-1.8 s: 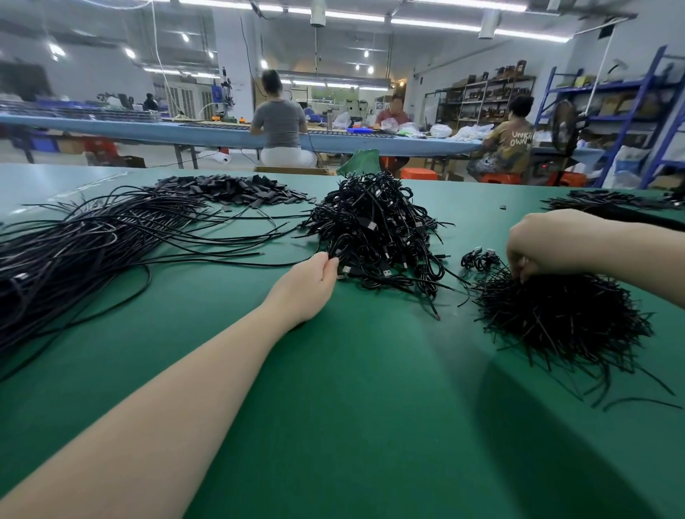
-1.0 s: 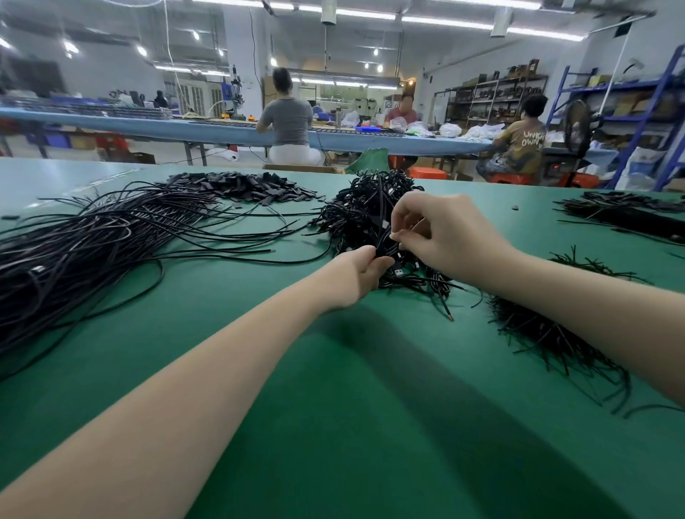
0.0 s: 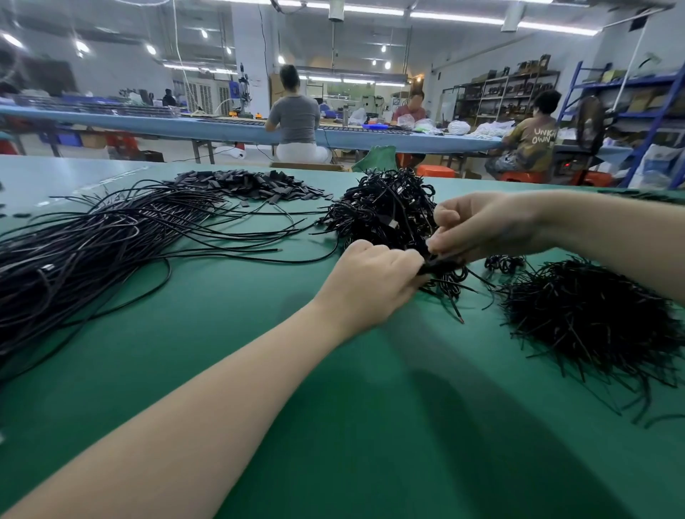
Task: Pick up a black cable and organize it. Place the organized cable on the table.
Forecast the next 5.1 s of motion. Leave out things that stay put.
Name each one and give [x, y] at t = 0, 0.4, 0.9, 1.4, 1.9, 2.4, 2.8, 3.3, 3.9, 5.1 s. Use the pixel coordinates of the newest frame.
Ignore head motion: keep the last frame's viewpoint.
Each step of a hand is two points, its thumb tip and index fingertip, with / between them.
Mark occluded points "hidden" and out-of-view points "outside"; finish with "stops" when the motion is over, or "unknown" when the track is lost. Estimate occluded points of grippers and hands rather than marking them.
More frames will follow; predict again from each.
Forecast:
black USB cable: [433, 265] [358, 234] [367, 242] [369, 243] [371, 242] [368, 243] [371, 243] [354, 257] [357, 254] [367, 249]
left hand: [423, 269]/[403, 275] [352, 234]/[354, 238] [358, 241]/[360, 250] [358, 243]/[359, 251] [362, 247]/[361, 252] [360, 244]/[360, 252] [362, 245]/[363, 248] [369, 240]/[358, 267] [342, 248]/[371, 239] [366, 248]/[377, 225]
right hand: [427, 252]/[451, 224] [368, 250]/[393, 252] [359, 251]/[357, 259] [369, 251]/[371, 261] [366, 258]/[371, 260] [364, 254]/[363, 256] [367, 253]/[368, 259] [376, 257]/[376, 258] [370, 252]/[363, 252] [385, 240]/[376, 233]

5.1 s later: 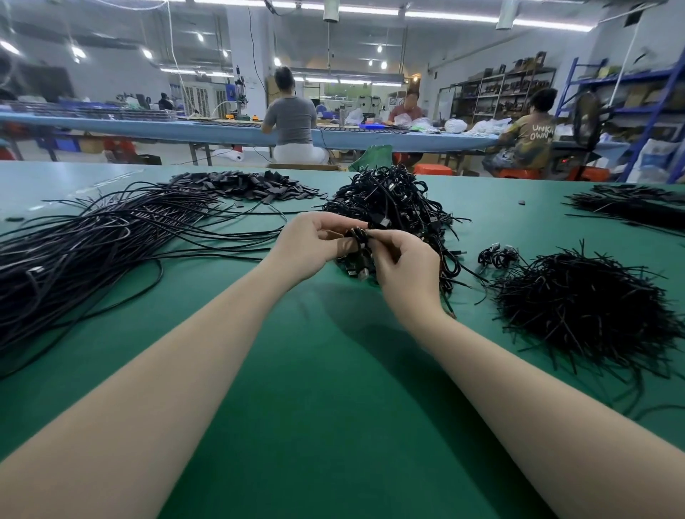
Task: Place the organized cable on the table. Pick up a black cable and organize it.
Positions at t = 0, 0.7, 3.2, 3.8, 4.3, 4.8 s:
black USB cable: [359, 246] [341, 251] hidden hidden hidden hidden
black USB cable: hidden hidden hidden hidden [309, 306] [360, 296]
left hand: [357, 245]/[368, 222] [341, 259]/[344, 265] unknown
right hand: [376, 237]/[367, 229] [355, 260]/[350, 240] [339, 290]/[328, 292] [341, 291]/[328, 293] [349, 191]/[363, 160] [372, 221]/[380, 242]

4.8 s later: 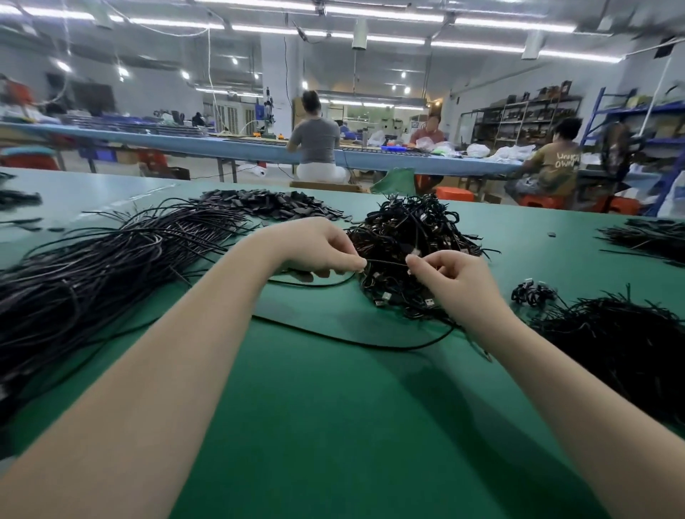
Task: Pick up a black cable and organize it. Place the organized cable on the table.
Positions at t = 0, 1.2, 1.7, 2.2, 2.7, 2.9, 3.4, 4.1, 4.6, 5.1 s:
black USB cable: [391, 332] [380, 294] [352, 257] [361, 221] [361, 229] [377, 266] [388, 279] [413, 277] [447, 316] [379, 273]
left hand: [368, 262]/[357, 270] [388, 157]/[372, 185] [383, 179]/[387, 218] [368, 161]/[366, 183] [362, 176]/[386, 188] [386, 208]/[390, 217] [399, 234]/[417, 251] [406, 263]/[393, 262] [418, 323]/[419, 323] [379, 282]/[363, 305]
right hand: [407, 255]/[413, 276] [395, 255]/[421, 293] [391, 253]/[407, 289] [396, 266]/[412, 301] [373, 264]/[360, 291] [395, 247]/[380, 256] [387, 255]/[379, 275] [419, 282]/[432, 303] [435, 324]/[459, 347] [554, 360]/[546, 338]

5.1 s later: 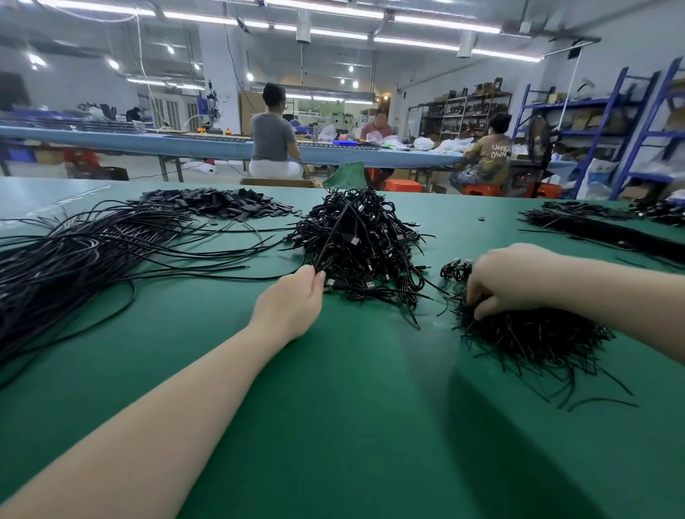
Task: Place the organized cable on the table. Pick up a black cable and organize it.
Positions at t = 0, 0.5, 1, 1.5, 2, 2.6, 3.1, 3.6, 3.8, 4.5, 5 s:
black USB cable: [320, 260] [318, 259] [348, 259] [375, 277] [336, 242] [343, 259] [327, 277] [334, 257] [329, 265] [336, 276] [342, 268]
black twist tie: hidden hidden [353, 258] [364, 267] hidden hidden hidden hidden hidden hidden hidden
left hand: [321, 269]/[308, 291] [317, 267]/[306, 293] [351, 270]/[330, 286] [367, 288]/[346, 288] [336, 247]/[336, 254] [335, 264]/[335, 269] [338, 264]/[328, 296] [343, 241]/[338, 227] [337, 247]/[329, 235] [335, 267]/[329, 259] [335, 285]/[352, 257]
right hand: [467, 322]/[463, 304] [478, 304]/[480, 296] [355, 252]/[357, 252] [351, 251]/[361, 253] [345, 258]/[345, 267] [340, 274]/[340, 276] [342, 271]/[347, 276] [340, 257]/[335, 259] [344, 264]/[336, 263] [350, 266]/[345, 261] [359, 262]/[353, 254]

